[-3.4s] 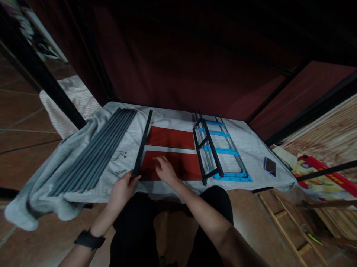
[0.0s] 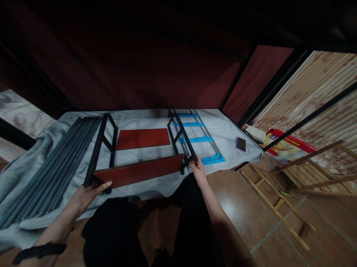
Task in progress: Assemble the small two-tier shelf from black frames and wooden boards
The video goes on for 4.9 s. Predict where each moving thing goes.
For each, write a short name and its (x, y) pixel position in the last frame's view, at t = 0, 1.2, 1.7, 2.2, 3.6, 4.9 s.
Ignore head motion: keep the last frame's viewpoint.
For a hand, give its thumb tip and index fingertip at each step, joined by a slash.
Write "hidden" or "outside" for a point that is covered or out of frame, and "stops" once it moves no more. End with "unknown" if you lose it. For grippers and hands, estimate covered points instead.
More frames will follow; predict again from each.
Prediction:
black metal side frame: (103, 151) (97, 151) (100, 153) (92, 155) (70, 169) (79, 165)
red-brown wooden board: (141, 171) (143, 172) (136, 174) (141, 175) (115, 189) (125, 183)
left hand: (112, 182)/(105, 182) (110, 183)/(108, 182) (108, 184)/(110, 183) (109, 187)/(111, 180) (93, 197)/(102, 194) (98, 196)/(105, 191)
right hand: (190, 163)/(189, 155) (188, 155)/(185, 144) (149, 167)/(142, 160) (100, 182)/(75, 170) (93, 184)/(77, 180) (94, 181)/(76, 178)

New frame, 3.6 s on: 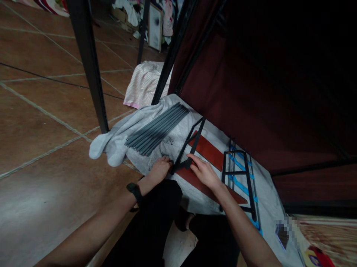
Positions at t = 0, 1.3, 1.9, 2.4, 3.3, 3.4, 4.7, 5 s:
black metal side frame: (189, 145) (195, 148) (199, 147) (199, 147) (196, 146) (195, 145) (186, 144) (185, 144)
red-brown wooden board: (208, 187) (213, 187) (216, 186) (216, 186) (217, 187) (217, 188) (208, 187) (207, 186)
left hand: (169, 167)/(172, 169) (171, 168)/(175, 168) (171, 168)/(176, 165) (171, 167)/(172, 170) (164, 154)/(164, 155) (163, 155)/(163, 155) (177, 156)/(181, 159) (177, 157)/(182, 160)

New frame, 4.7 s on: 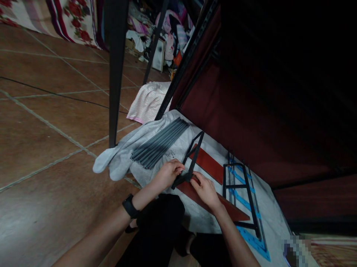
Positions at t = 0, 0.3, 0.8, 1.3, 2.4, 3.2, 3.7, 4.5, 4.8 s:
red-brown wooden board: (212, 200) (211, 200) (210, 200) (210, 202) (211, 201) (214, 203) (215, 202) (216, 203) (220, 203)
small metal screw: (182, 168) (184, 168) (186, 170) (189, 171) (189, 172) (191, 173) (192, 174) (192, 172) hidden
left hand: (181, 169)/(185, 172) (181, 170)/(186, 174) (185, 171)/(189, 175) (185, 172)/(190, 173) (188, 173)/(191, 172) (195, 173)/(189, 172) (195, 176)/(190, 173) (193, 175)/(189, 169) (168, 170)/(167, 169)
right hand: (192, 180)/(190, 174) (192, 180)/(189, 174) (192, 180)/(190, 175) (193, 183)/(192, 180) (194, 181)/(193, 171) (196, 181)/(192, 169) (197, 181)/(196, 170) (198, 184)/(198, 169) (213, 201)/(213, 185)

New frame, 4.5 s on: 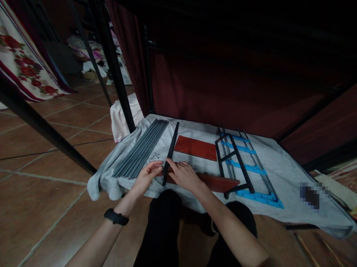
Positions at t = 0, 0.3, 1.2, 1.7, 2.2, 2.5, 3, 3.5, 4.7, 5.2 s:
black metal side frame: (233, 161) (233, 161) (233, 161) (233, 161) (226, 161) stops
small metal screw: hidden hidden (182, 204) (210, 192) (233, 183) (245, 178) stops
left hand: (161, 168)/(161, 164) (148, 172)/(149, 172) (181, 211)/(177, 209) (237, 212)/(239, 200) (229, 183)/(233, 174) (232, 184)/(240, 171) (244, 191)/(246, 175) (250, 189)/(245, 175) (239, 182)/(238, 181) (243, 183)/(238, 181)
right hand: (171, 174)/(167, 161) (186, 182)/(180, 169) (205, 224)/(197, 216) (272, 210)/(259, 205) (252, 181)/(244, 181) (251, 180)/(244, 179) (249, 183)/(243, 179) (248, 183)/(244, 181) (249, 181)/(245, 180) (247, 180)/(242, 178)

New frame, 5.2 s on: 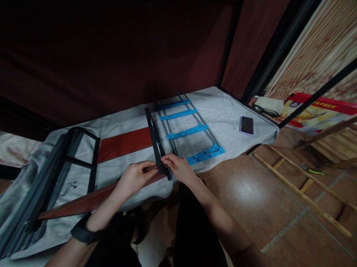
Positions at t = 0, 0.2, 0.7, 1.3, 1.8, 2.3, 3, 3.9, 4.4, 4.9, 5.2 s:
black metal side frame: (73, 171) (73, 171) (73, 171) (73, 171) (73, 171) (73, 171) (73, 171) (72, 169) (75, 168) (80, 169) (81, 170)
black metal side frame: (157, 142) (157, 143) (157, 144) (157, 144) (156, 145) (159, 144) (161, 144) (167, 143) (169, 141) stops
red-brown wooden board: (106, 196) (106, 196) (104, 198) (101, 199) (97, 202) (94, 203) (82, 205) (126, 194) hidden hidden hidden
left hand: (158, 170)/(159, 168) (158, 169)/(158, 164) (157, 170)/(161, 157) (154, 171)/(161, 156) (154, 171)/(161, 156) (153, 172)/(160, 156) (138, 185)/(147, 169) (77, 158)/(86, 159) (94, 149)/(96, 146) (102, 146)/(101, 143) (101, 146)/(102, 145)
right hand: (165, 163)/(160, 163) (162, 163)/(161, 162) (165, 163)/(162, 164) (162, 161)/(163, 167) (162, 162)/(163, 166) (174, 174)/(170, 173) (172, 173)/(169, 175) (155, 134)/(155, 135) unknown

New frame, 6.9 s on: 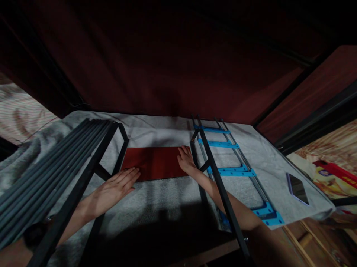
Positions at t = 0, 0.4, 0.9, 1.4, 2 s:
left hand: (128, 188)/(140, 177) (122, 184)/(138, 174) (131, 183)/(138, 174) stops
right hand: (179, 156)/(178, 149) (177, 148)/(177, 151) (180, 160)/(174, 155) (203, 180)/(201, 174) (201, 173)/(200, 176)

